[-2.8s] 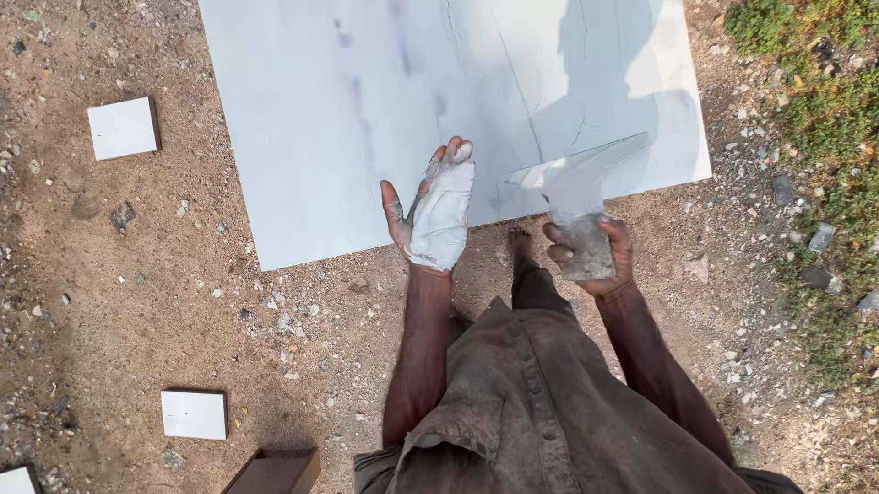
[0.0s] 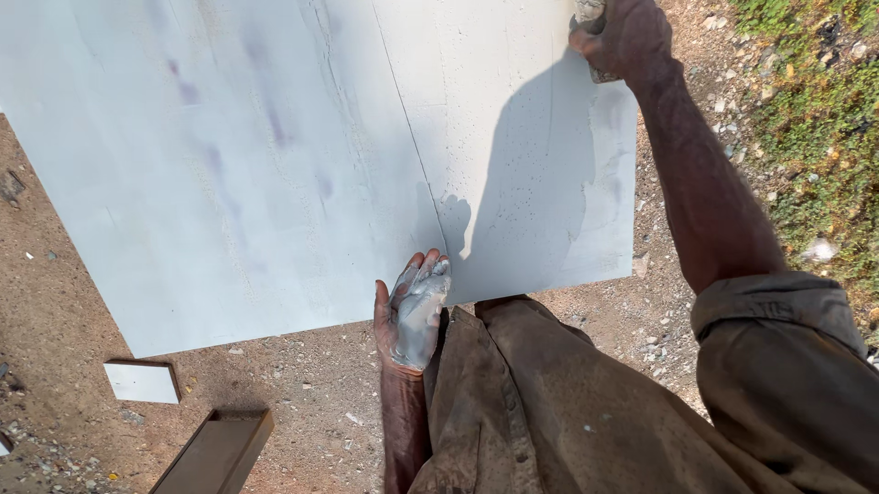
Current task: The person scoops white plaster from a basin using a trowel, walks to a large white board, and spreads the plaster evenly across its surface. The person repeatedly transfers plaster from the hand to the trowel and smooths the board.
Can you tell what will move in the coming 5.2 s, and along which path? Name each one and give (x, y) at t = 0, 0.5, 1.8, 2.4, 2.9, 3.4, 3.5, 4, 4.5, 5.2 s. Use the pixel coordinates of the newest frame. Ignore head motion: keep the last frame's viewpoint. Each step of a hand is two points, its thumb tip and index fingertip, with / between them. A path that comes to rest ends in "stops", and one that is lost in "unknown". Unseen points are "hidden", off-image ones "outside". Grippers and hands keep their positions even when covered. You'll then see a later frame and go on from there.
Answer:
T-shaped plaster trowel: hidden (610, 139) (598, 108) (605, 131) (596, 239) (597, 278) (594, 289) (559, 290) (437, 343) (503, 290)
lump of white plaster: (420, 316) (424, 283) (416, 326) (440, 333) (439, 332) (430, 346) (430, 350) (426, 346) (452, 254) (422, 281)
left hand: (375, 283)/(420, 256) (379, 245)/(429, 218) (394, 296)/(430, 273) (426, 297)/(466, 275) (423, 300)/(460, 277) (420, 312)/(454, 292) (421, 315)/(454, 293) (413, 310)/(446, 288) (400, 245)/(465, 225) (347, 237)/(422, 207)

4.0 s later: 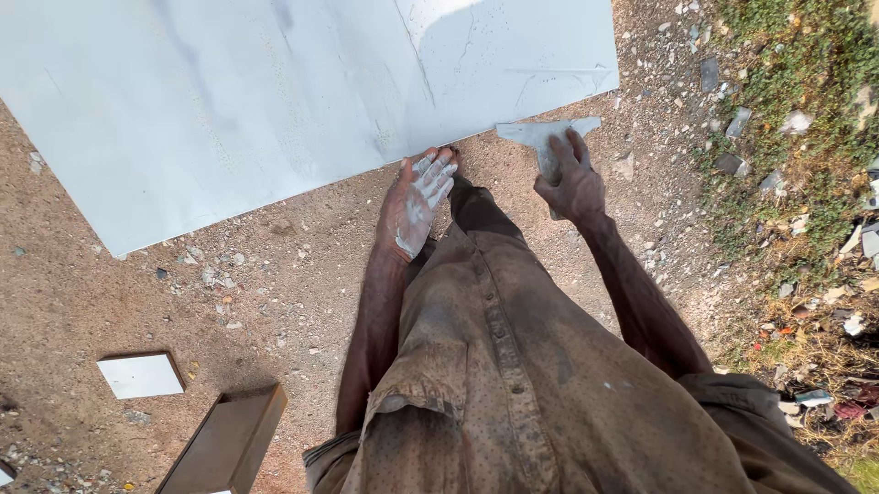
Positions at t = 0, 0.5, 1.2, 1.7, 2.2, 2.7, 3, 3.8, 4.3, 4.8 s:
T-shaped plaster trowel: (548, 144) (430, 165) (488, 94) hidden hidden outside (481, 149) (382, 154) outside outside
lump of white plaster: (422, 210) (433, 107) (405, 123) (357, 224) (375, 249) (354, 243) (344, 256) (379, 106) (336, 137) (355, 250)
left hand: (402, 161)/(433, 151) (377, 101)/(441, 74) (318, 77)/(392, 36) (292, 204)/(341, 164) (312, 236)/(354, 196) (287, 225)/(336, 182) (286, 236)/(333, 196) (322, 101)/(367, 60) (252, 114)/(311, 64) (291, 239)/(336, 200)
right hand: (538, 176)/(555, 128) (450, 225)/(440, 161) (530, 105)/(491, 73) unknown

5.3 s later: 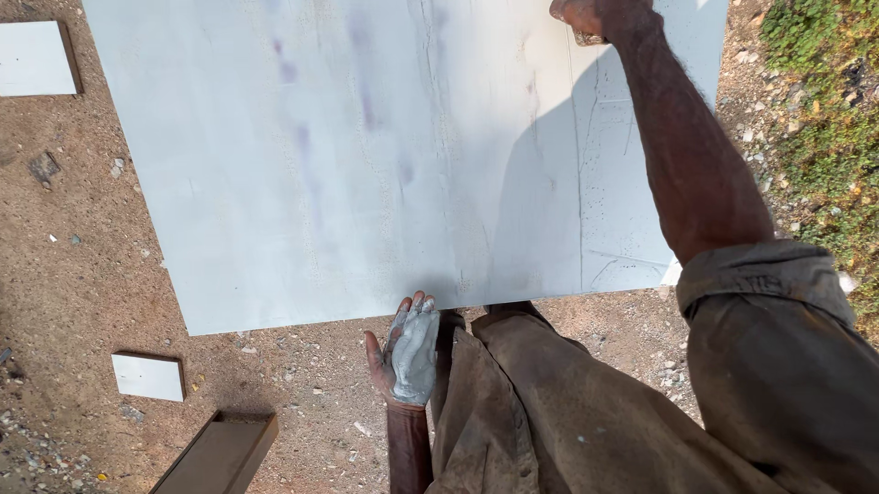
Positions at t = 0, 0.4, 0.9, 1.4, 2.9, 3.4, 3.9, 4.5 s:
T-shaped plaster trowel: (582, 33) (594, 267) (622, 353) (399, 332) hidden hidden (630, 127) (662, 361)
lump of white plaster: (415, 357) (413, 350) (488, 312) (369, 272) (396, 350) (399, 345) (399, 328) (447, 332)
left hand: (362, 331)/(407, 297) (364, 322)/(417, 291) (453, 260)/(531, 262) (308, 272)/(350, 224) (352, 323)/(400, 290) (352, 317)/(400, 285) (353, 294)/(409, 267) (414, 289)/(470, 286)
right hand: (538, 27)/(567, 15) (583, 298)/(601, 261) (667, 388)/(604, 332) (439, 366)/(398, 324) unknown

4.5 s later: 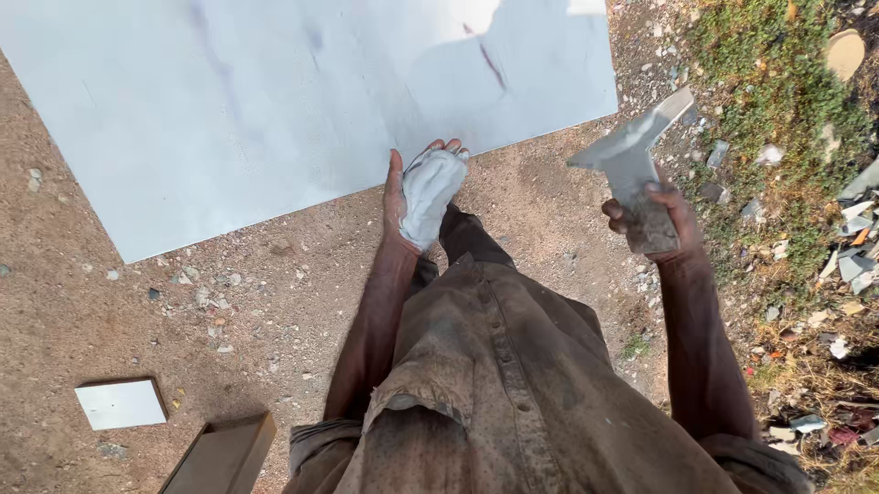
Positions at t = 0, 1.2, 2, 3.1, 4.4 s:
T-shaped plaster trowel: (633, 167) (537, 102) outside hidden outside
lump of white plaster: (429, 196) (420, 127) (347, 256) (142, 340) outside
left hand: (386, 155)/(440, 144) (342, 94)/(423, 41) (275, 264)/(324, 208) (77, 380)/(102, 301) outside
right hand: (648, 191)/(620, 159) (567, 124)/(522, 85) outside unknown

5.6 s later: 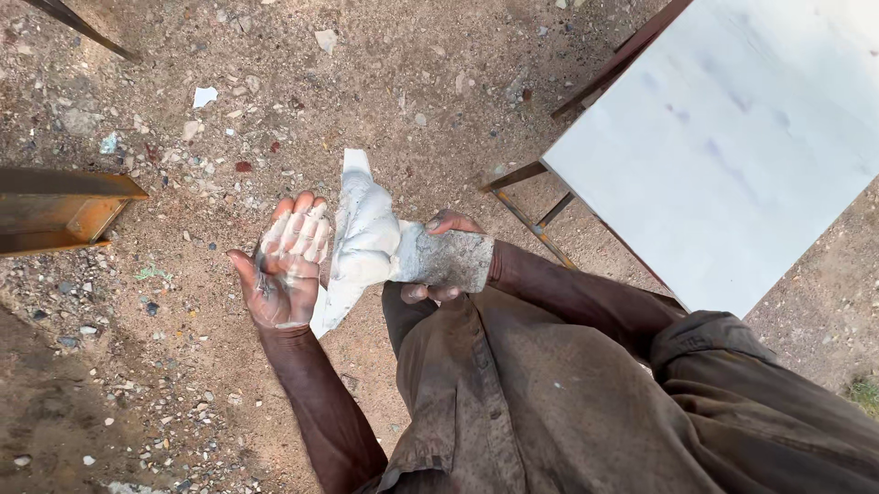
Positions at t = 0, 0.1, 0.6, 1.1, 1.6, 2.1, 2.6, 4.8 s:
T-shaped plaster trowel: (405, 252) (356, 214) (209, 164) outside outside outside outside outside
lump of white plaster: (364, 233) (310, 192) (205, 163) (18, 31) outside outside outside outside
left hand: (225, 260)/(280, 212) (184, 239)/(238, 195) (139, 185)/(173, 119) outside outside outside outside outside
right hand: (432, 229)/(385, 250) (386, 222)/(335, 208) (266, 204)/(199, 150) outside outside outside outside outside

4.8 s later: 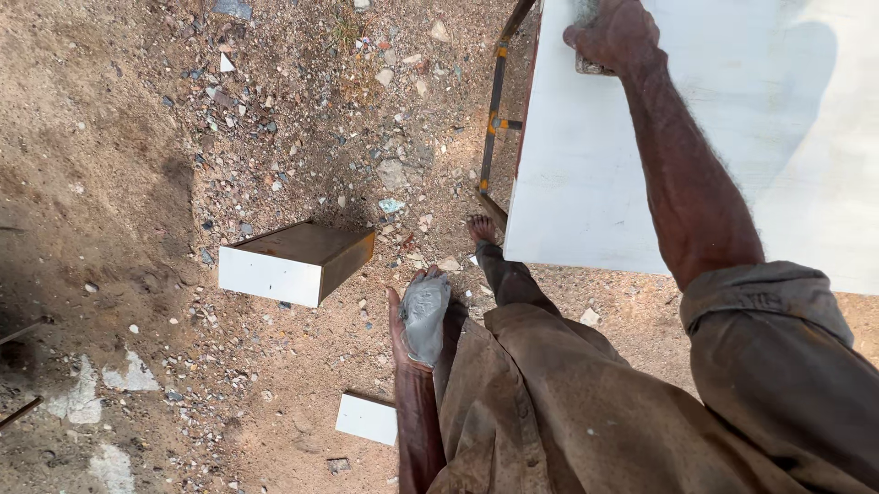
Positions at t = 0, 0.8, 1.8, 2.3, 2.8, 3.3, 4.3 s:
T-shaped plaster trowel: (588, 21) (533, 221) (479, 315) (673, 45) (663, 27) (655, 11) (534, 259)
lump of white plaster: (424, 318) (388, 342) (473, 265) (430, 268) (433, 308) (441, 300) (386, 333)
left hand: (385, 287)/(423, 264) (355, 311)/(397, 292) (432, 224)/(502, 218) (405, 229)/(438, 216) (406, 271)/(436, 253) (407, 267)/(438, 251) (359, 296)/(400, 280)
right hand: (557, 27)/outside (499, 246)/(539, 204) (495, 370)/(491, 314) (655, 63)/(688, 4) unknown

